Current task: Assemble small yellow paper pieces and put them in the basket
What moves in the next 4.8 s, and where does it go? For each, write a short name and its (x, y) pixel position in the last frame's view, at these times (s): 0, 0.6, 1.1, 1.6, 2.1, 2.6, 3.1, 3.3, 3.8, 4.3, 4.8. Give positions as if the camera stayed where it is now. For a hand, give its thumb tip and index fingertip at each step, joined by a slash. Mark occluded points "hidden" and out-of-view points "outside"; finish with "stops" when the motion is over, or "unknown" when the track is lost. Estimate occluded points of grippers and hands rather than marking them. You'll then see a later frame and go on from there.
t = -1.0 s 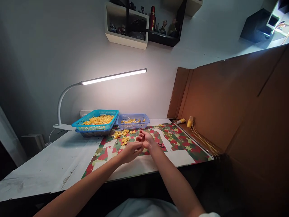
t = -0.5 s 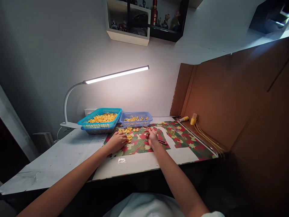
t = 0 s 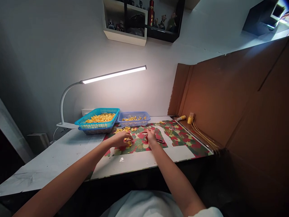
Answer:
small yellow paper piece: (128, 140) (128, 136) (133, 129) (135, 132) stops
left hand: (127, 144)/(132, 143) (133, 141)/(130, 139) (137, 132)/(135, 128) (137, 133)/(137, 133) (137, 134)/(136, 132) (135, 134)/(136, 129) stops
right hand: (146, 129)/(147, 131) (145, 129)/(146, 130) (144, 128)/(144, 130) (143, 129)/(143, 131) (142, 129)/(142, 131) (138, 134)/(138, 137) stops

